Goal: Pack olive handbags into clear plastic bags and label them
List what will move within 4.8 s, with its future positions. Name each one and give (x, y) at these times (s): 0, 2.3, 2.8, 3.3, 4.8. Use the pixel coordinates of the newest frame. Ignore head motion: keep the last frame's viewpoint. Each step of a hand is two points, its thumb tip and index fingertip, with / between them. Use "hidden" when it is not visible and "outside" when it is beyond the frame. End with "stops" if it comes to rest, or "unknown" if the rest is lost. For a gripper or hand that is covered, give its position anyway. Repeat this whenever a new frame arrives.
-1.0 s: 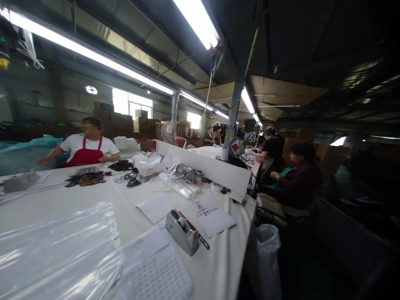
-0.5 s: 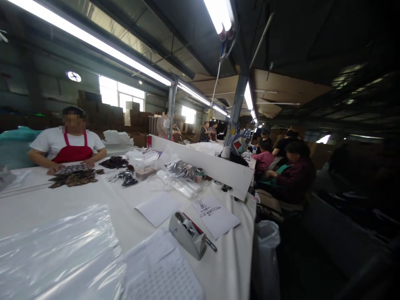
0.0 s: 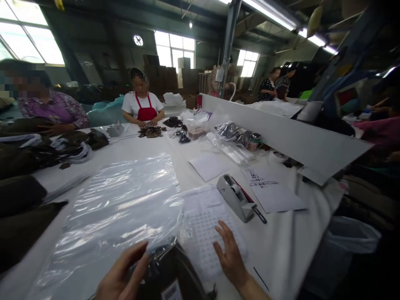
olive handbag in clear plastic bag: (172, 277) outside outside outside (197, 291)
white sheet of sticker labels: (206, 221) hidden hidden (205, 211) (135, 295)
small white sticker label: hidden (221, 215) (223, 217) (224, 216) outside
right hand: (217, 243)/(215, 229) (223, 219)/(223, 219) (224, 222)/(222, 223) (224, 215)/(224, 220) outside

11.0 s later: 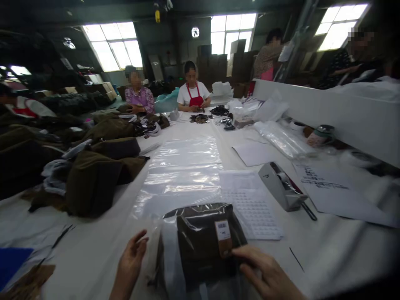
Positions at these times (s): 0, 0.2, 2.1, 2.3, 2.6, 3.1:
olive handbag in clear plastic bag: (199, 248) (200, 244) (201, 251) (201, 251) (201, 251) (217, 249)
white sheet of sticker labels: (246, 196) (246, 196) (235, 190) (242, 194) (247, 194) (247, 194)
small white sticker label: hidden hidden (256, 194) (258, 193) (237, 195) (179, 211)
left hand: (148, 238)/(146, 231) (180, 182)/(181, 186) (248, 180)/(249, 180) (243, 180)/(242, 178) (190, 168)/(190, 170) (154, 225)/(159, 218)
right hand: (241, 272)/(230, 258) (247, 221)/(244, 208) (255, 197)/(255, 199) (257, 192)/(258, 197) (237, 193)/(240, 200) (179, 209)/(185, 214)

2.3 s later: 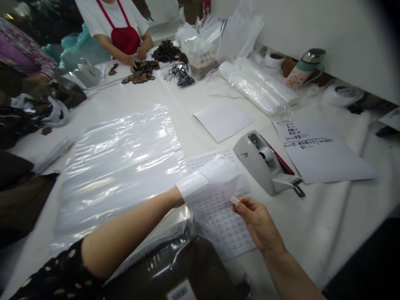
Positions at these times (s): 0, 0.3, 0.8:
olive handbag in clear plastic bag: (175, 273) (175, 273) (196, 268)
small white sticker label: (234, 201) (196, 258) outside
left hand: (209, 183)/(209, 177) (78, 232)/(94, 219) outside
right hand: (233, 203)/(234, 206) (195, 263)/(204, 263) outside

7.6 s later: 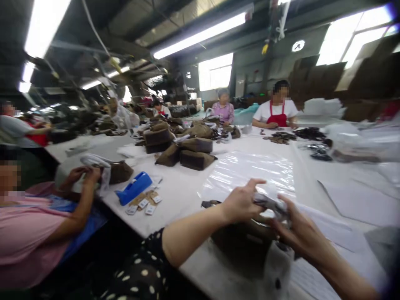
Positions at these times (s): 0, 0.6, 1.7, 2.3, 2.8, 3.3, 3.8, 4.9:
olive handbag with white-wrapped handles: (245, 240) (246, 240) (242, 236) (247, 237) (242, 230) (262, 258) (255, 246) (262, 257)
left hand: (265, 211)/(264, 181) (250, 201)/(247, 202) (241, 193)/(240, 191) (244, 198)/(248, 190) (226, 186)/(226, 183) (235, 238)/(235, 240) (232, 231)/(229, 224) (223, 266)/(223, 272)
right hand: (275, 219)/(272, 203) (271, 216)/(283, 187) (266, 211)/(269, 196) (263, 208)/(269, 184) (245, 176)/(248, 169) unknown

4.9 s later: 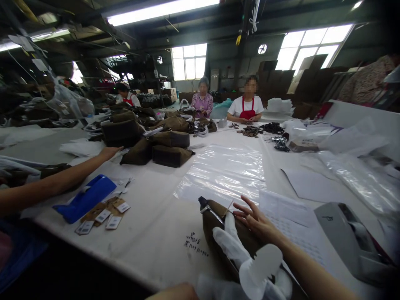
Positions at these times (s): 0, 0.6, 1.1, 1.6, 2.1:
olive handbag with white-wrapped handles: (241, 250) (247, 254) (224, 256) (220, 255) (236, 259)
left hand: (205, 285)/(206, 291) (205, 208)/(210, 210) (199, 203)/(202, 202) (195, 227)/(199, 222) (169, 257)/(192, 263)
right hand: (247, 211)/(240, 197) (260, 214)/(262, 194) (261, 253)/(260, 217) (265, 179)/(252, 175) (257, 216)/(246, 214)

